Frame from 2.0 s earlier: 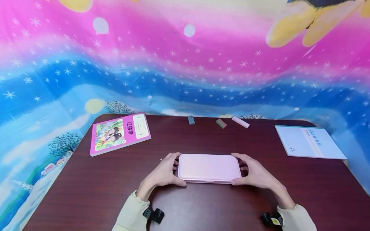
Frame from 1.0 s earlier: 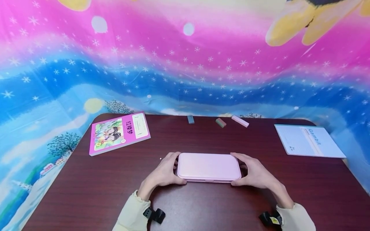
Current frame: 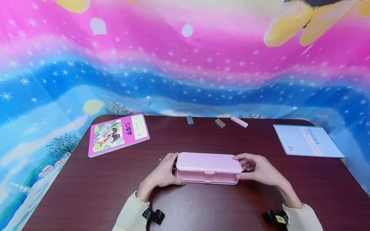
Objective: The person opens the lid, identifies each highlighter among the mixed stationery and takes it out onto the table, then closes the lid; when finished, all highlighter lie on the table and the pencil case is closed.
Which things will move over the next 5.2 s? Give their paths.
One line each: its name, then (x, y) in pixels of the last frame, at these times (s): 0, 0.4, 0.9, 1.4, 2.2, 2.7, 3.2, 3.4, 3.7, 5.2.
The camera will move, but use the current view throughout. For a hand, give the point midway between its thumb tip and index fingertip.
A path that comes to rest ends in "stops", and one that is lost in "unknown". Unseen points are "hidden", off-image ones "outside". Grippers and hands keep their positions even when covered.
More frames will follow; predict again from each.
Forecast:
pink pencil case: (209, 167) (209, 167) (208, 164) (207, 160) stops
right hand: (231, 167) (233, 161) (234, 150) (231, 143) (230, 143) (233, 137) (223, 153) (219, 159) (219, 164) (222, 162)

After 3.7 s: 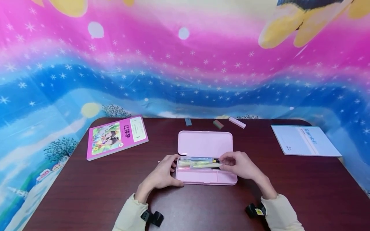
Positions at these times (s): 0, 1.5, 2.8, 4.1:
pale yellow highlighter: (208, 166) (211, 165) (223, 149) (252, 153)
right hand: (217, 164) (220, 163) (233, 145) (261, 148)

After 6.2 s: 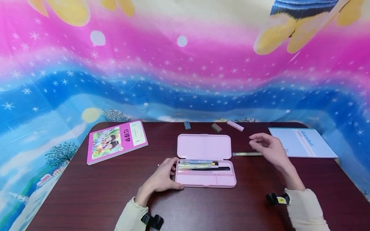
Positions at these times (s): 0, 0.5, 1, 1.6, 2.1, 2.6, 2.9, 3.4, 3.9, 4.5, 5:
pale yellow-green highlighter: (195, 166) (195, 166) (195, 166) (195, 166) (196, 166) (198, 165) (202, 159) (208, 150) (216, 144) (235, 147) (248, 153)
right hand: (246, 141) (217, 147) (207, 158) (207, 167) (207, 166) (208, 161) (212, 154) (220, 146) (229, 139) (248, 143) (259, 151)

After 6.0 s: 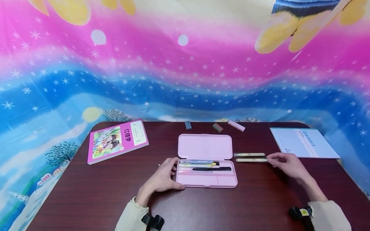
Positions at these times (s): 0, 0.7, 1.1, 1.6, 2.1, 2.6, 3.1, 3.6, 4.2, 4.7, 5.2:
right hand: (264, 159) (262, 160) (263, 160) (264, 143) (238, 145) (211, 152) (204, 160) (204, 161) (205, 164) stops

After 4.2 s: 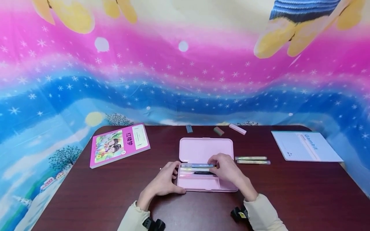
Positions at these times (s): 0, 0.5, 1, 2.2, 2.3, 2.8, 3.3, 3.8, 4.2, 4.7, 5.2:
pale blue highlighter: (198, 166) (198, 166) (198, 166) (209, 153) (211, 154) (226, 154) (248, 161) (256, 167) stops
right hand: (206, 167) (207, 168) (208, 169) (216, 151) (218, 150) (235, 150) (258, 156) (268, 164) stops

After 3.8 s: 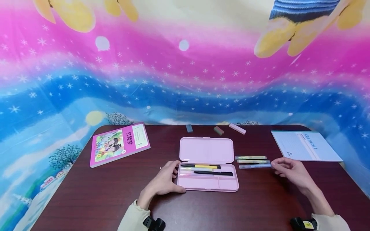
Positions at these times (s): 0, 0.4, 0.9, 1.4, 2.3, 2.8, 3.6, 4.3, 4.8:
right hand: (268, 163) (267, 166) (266, 165) (267, 164) (229, 159) (216, 163) (220, 172) stops

